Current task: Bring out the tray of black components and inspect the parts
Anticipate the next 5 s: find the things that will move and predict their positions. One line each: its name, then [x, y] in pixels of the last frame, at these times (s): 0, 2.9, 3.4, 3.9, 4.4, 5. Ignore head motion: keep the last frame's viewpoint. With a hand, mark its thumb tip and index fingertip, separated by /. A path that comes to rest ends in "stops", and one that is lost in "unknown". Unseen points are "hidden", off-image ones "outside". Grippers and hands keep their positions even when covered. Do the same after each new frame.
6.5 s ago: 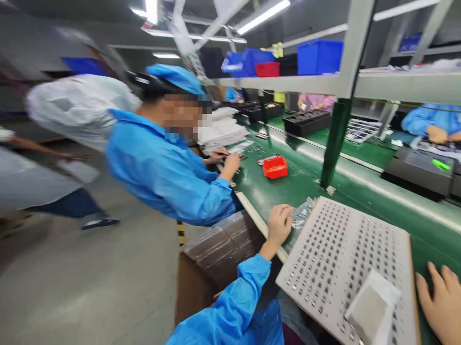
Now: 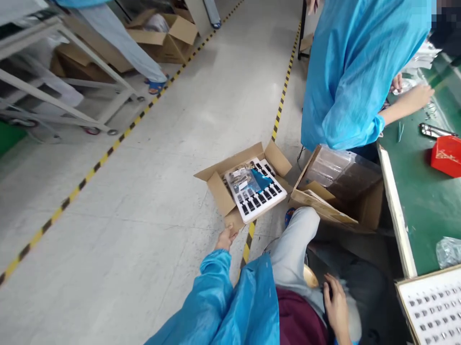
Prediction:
white foam tray of black components: [256, 191] [249, 218] [249, 218] [252, 218] [254, 217] [266, 213]
large blue film sheet: [261, 179] [253, 207] [253, 208] [256, 207] [259, 206] [270, 201]
small open cardboard box: [245, 186] [243, 202] stops
clear plastic bag of parts: [241, 179] [227, 206] [225, 203] [226, 203] [219, 205] [219, 203]
left hand: [230, 221]/[231, 223] [238, 197]/[239, 188] [240, 192]/[243, 184] [242, 192]/[249, 186] [239, 192]/[242, 187] [235, 202]/[235, 197]
right hand: [327, 286]/[323, 280] [263, 209]/[268, 211] [259, 207]/[264, 208] unknown

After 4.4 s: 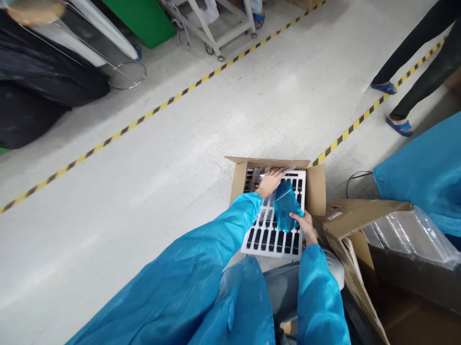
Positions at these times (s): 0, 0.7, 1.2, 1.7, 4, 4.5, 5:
white foam tray of black components: [277, 214] [289, 220] [289, 218] [290, 216] hidden outside outside
large blue film sheet: [287, 206] [300, 211] [299, 211] [301, 208] hidden hidden outside
small blue film sheet: hidden [279, 189] [278, 187] [267, 182] hidden hidden outside
left hand: [279, 179]/[285, 175] [271, 190]/[273, 183] [277, 183]/[273, 177] [265, 178]/[261, 176] unknown
right hand: [291, 211]/[294, 211] [304, 223]/[307, 220] stops

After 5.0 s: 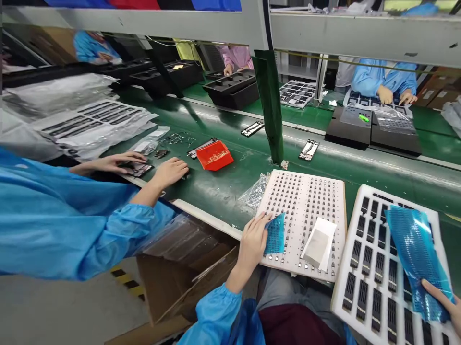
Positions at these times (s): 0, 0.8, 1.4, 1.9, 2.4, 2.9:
white foam tray of black components: [395, 264] [361, 249] [358, 245] [362, 244] [363, 247] [359, 245]
large blue film sheet: [419, 259] [376, 236] [374, 233] [379, 235] [379, 235] [375, 235]
small blue film sheet: [274, 234] [248, 219] [265, 204] [274, 210] stops
left hand: [263, 227]/[272, 218] [243, 211]/[245, 211] [261, 201]/[253, 189] [337, 257]/[345, 249] [334, 252]/[338, 253] [363, 252]/[364, 239]
right hand: [417, 282]/[422, 280] [385, 252]/[388, 252] [382, 253]/[403, 244] [351, 264]/[343, 245] [341, 252]/[340, 242] [374, 243]/[390, 241]

